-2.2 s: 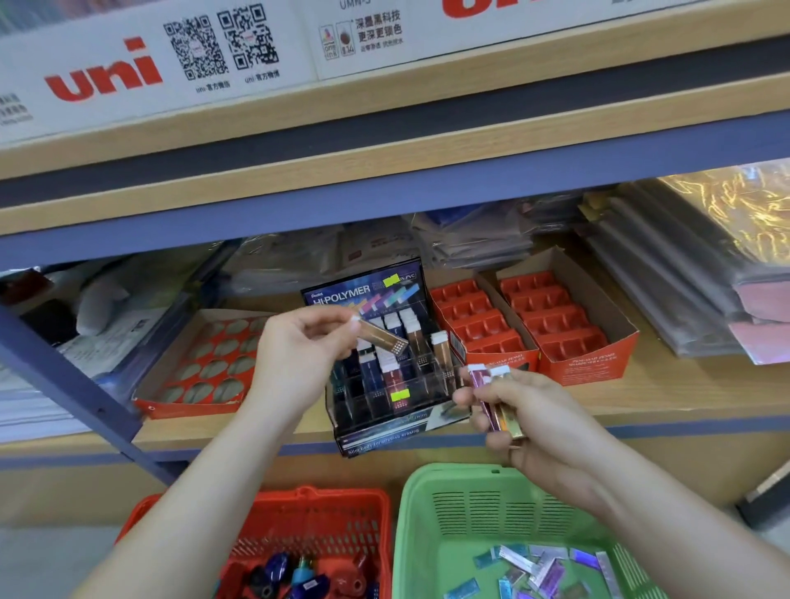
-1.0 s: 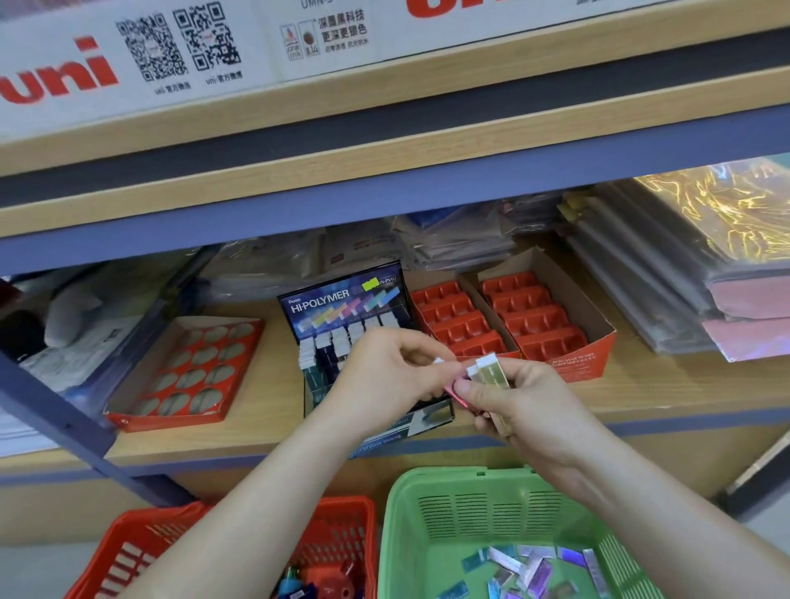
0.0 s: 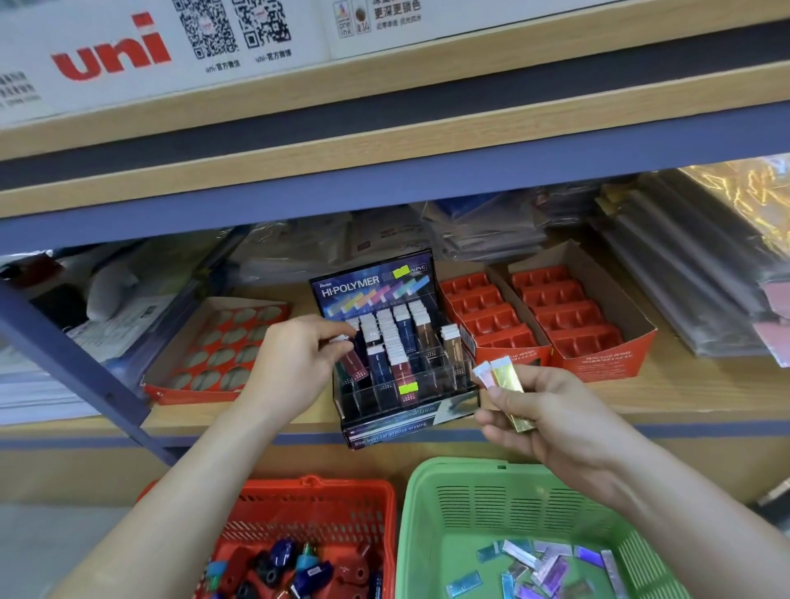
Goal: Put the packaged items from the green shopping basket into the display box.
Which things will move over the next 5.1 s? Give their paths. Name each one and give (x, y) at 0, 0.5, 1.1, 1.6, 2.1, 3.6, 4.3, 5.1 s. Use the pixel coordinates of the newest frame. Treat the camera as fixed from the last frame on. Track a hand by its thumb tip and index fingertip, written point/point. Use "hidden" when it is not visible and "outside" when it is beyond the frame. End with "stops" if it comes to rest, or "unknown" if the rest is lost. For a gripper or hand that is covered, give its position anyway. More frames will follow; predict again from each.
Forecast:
pink pencil lead case: (352, 361) (362, 375) hidden hidden hidden hidden hidden hidden
copper pencil lead case: (488, 379) (475, 392) (443, 355) (454, 344) hidden (457, 354) stops
gold pencil lead case: (512, 394) (501, 390) (517, 372) (521, 355) (496, 370) (437, 310) hidden hidden
left hand: (347, 338)/(352, 327) (362, 359)/(357, 318) (428, 345)/(432, 332) (455, 323)/(457, 310) (454, 318)/(467, 325) (425, 299)/(438, 296) outside outside
right hand: (482, 394)/(473, 390) (472, 391)/(457, 378) (504, 368)/(484, 370) (515, 352)/(505, 356) (501, 383)/(487, 369) (502, 405)/(489, 399) outside/(568, 582) outside/(566, 585)

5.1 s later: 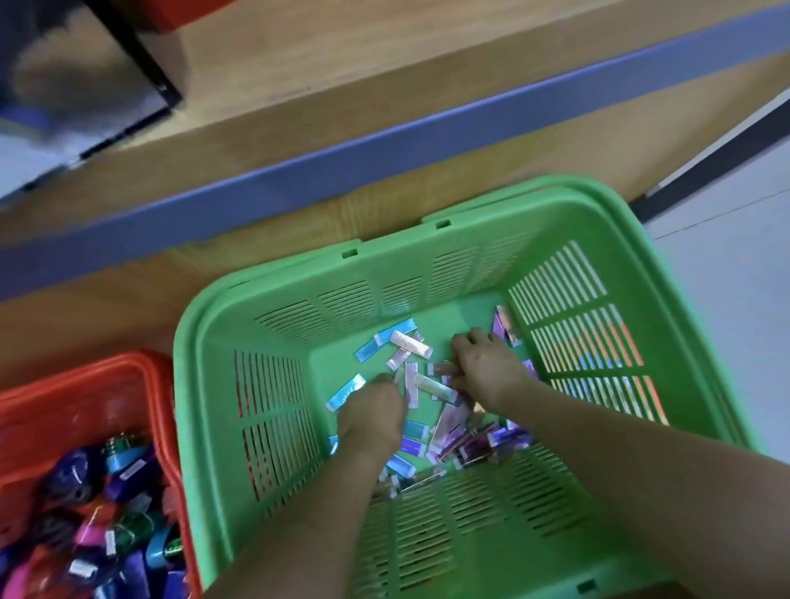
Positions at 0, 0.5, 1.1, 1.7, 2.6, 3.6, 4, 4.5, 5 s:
red pencil lead case: hidden hidden (390, 348) (365, 422) hidden hidden hidden hidden hidden
magenta pencil lead case: hidden hidden (469, 394) outside hidden hidden hidden hidden hidden
left hand: (388, 395)/(384, 390) (430, 390)/(412, 383) (410, 340)/(421, 351) (462, 408)/(519, 418) unknown
right hand: (454, 371)/(457, 346) (480, 410)/(464, 398) (440, 375)/(413, 369) unknown

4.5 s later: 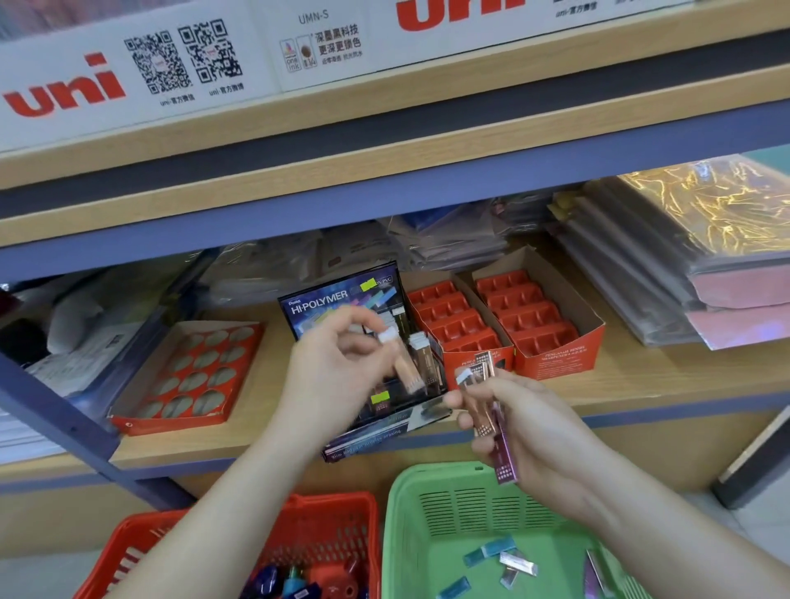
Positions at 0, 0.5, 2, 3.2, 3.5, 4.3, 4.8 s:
rose gold pencil lead case: (402, 361) (396, 342) hidden hidden hidden hidden hidden
bronze pencil lead case: (475, 401) (487, 389) (400, 341) hidden hidden hidden hidden
copper pencil lead case: (483, 374) (495, 358) (491, 365) (464, 381) (466, 398) (428, 353) (435, 348)
brown pencil lead case: (490, 368) (504, 359) (508, 353) (497, 365) (484, 366) (500, 358) (481, 346)
magenta pencil lead case: (504, 452) (522, 446) (528, 435) (524, 455) (527, 463) (525, 434) (513, 440)
left hand: (397, 347)/(389, 336) (391, 323)/(390, 316) (398, 319)/(392, 310) (477, 398)/(470, 381) (460, 362)/(459, 358) (430, 340)/(423, 334) (490, 376)/(488, 380)
right hand: (460, 391)/(454, 382) (478, 373)/(464, 376) (481, 379)/(475, 379) (460, 379)/(454, 383) (453, 385)/(457, 390) (491, 349)/(464, 368) (479, 339)/(447, 332)

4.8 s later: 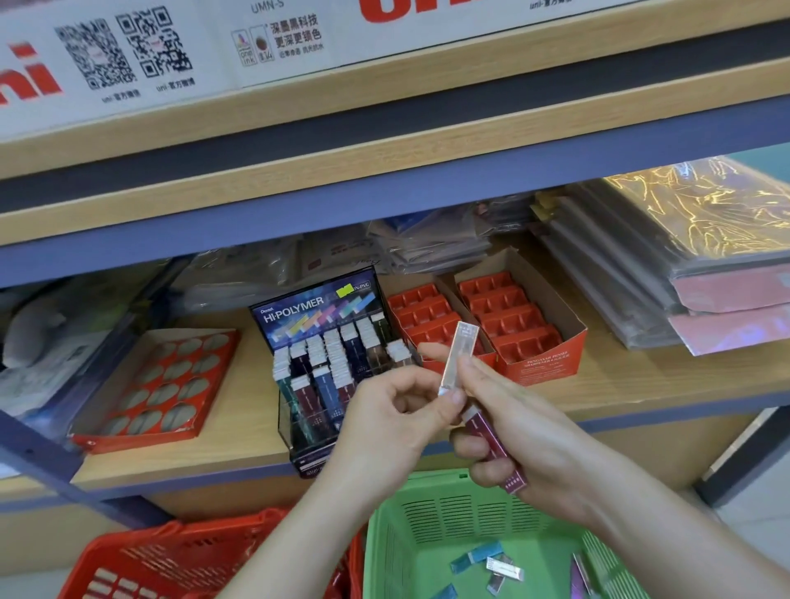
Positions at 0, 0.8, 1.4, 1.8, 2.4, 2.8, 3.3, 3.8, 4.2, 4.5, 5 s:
brown pencil lead case: (457, 359) (371, 347) (379, 359) hidden hidden hidden hidden hidden hidden hidden hidden
magenta pencil lead case: (495, 451) (486, 417) (478, 397) (428, 395) (306, 403) stops
left hand: (466, 392)/(466, 395) (358, 325)/(362, 319) (378, 340)/(370, 337) (425, 391)/(427, 388) (299, 381)/(296, 381) (307, 392)/(302, 373) outside/(463, 592) outside outside outside outside
right hand: (454, 352)/(421, 345) (467, 422)/(461, 346) (455, 389)/(452, 365) (408, 417)/(415, 371) (401, 440)/(385, 377) (425, 430)/(398, 396) outside/(552, 571) outside outside outside outside

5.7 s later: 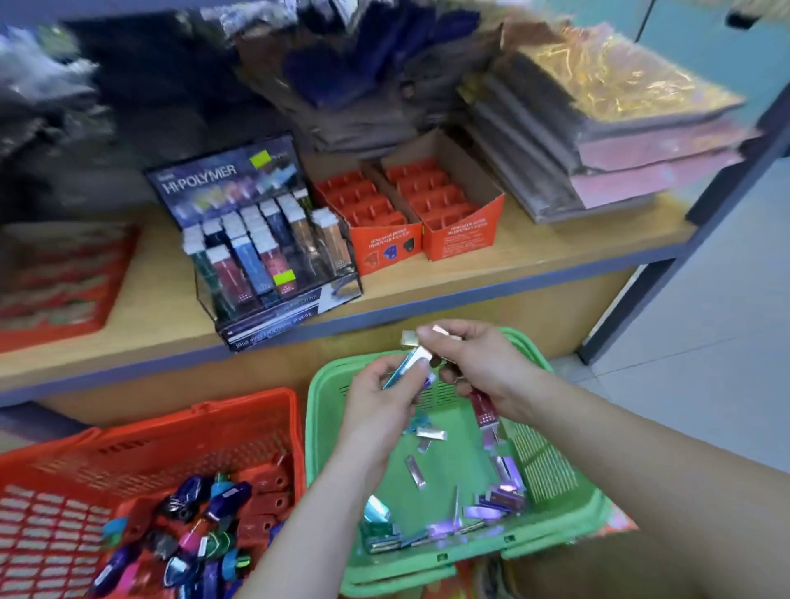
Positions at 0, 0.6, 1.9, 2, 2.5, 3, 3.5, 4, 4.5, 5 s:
rose gold pencil lead case: (409, 381) (376, 275) (171, 261) (177, 255) (288, 205) (305, 226) stops
pink pencil lead case: (484, 408) (462, 385) (367, 317) (365, 317) (391, 287) (403, 287) (362, 266) (256, 234) (208, 255) (220, 264)
purple pencil lead case: hidden (412, 319) (368, 275) (370, 276) (397, 244) (405, 247) (424, 230) (361, 292) (366, 289) (343, 273)
teal pencil lead case: hidden hidden (331, 251) (334, 252) (375, 225) (380, 230) (407, 209) (328, 278) (338, 277) (317, 262)
gold pencil lead case: hidden hidden hidden hidden hidden hidden hidden (328, 252) (330, 244) (332, 236)
left hand: (425, 360)/(427, 365) (381, 280)/(390, 274) (155, 238)/(161, 225) (160, 233)/(162, 218) (282, 185)/(283, 173) (311, 211)/(309, 195) (380, 284)/(369, 245) (258, 213)/(262, 213) (199, 235)/(193, 226) (213, 242)/(206, 236)
right hand: (416, 329)/(416, 339) (385, 284)/(374, 300) (314, 236)/(304, 241) (320, 241)/(307, 243) (352, 197)/(350, 210) (364, 205)/(349, 215) (397, 180)/(384, 177) (289, 276)/(289, 256) (326, 270)/(309, 248) (310, 257)/(299, 229)

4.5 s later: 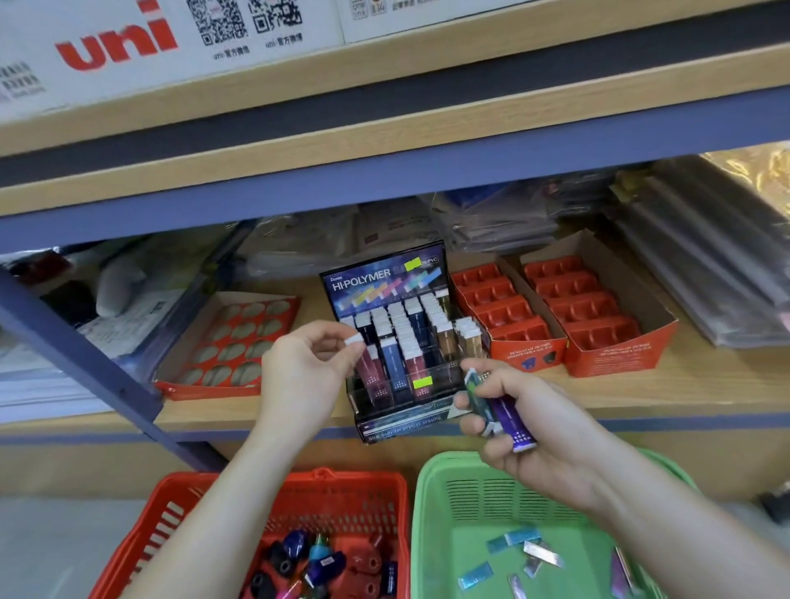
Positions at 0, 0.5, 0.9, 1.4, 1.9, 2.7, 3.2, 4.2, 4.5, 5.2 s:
pink pencil lead case: (367, 366) (375, 373) (378, 373) stops
purple pencil lead case: (511, 421) (492, 407) (479, 399) (468, 436) (389, 351) (346, 359) (354, 372) hidden hidden (358, 381)
teal pencil lead case: (481, 403) (466, 391) (464, 399) (471, 395) (485, 391) (473, 388) (456, 385) (386, 350) (392, 357) (376, 317)
gold pencil lead case: (481, 374) (483, 366) (499, 398) (487, 393) (503, 390) (502, 401) (490, 393) (484, 385) (484, 386) (483, 377)
silvery pink pencil lead case: hidden hidden hidden hidden (519, 410) (515, 407) (505, 393) (513, 397) (516, 397) (517, 385)
left hand: (360, 342)/(358, 336) (368, 347)/(366, 345) (380, 362)/(373, 342) (437, 423)/(438, 408) (376, 326)/(379, 317) (330, 338)/(341, 335) (350, 363)/(356, 337) (375, 334)/(379, 323) (384, 339)/(387, 328) (366, 296)/(375, 289)
right hand: (471, 395)/(455, 365) (462, 387)/(450, 351) (457, 377)/(443, 384) (429, 405)/(447, 406) (470, 376)/(454, 377) (465, 378)/(462, 376) (452, 410)/(456, 384) (476, 381)/(463, 376) (475, 380)/(469, 383) (476, 384)/(476, 376)

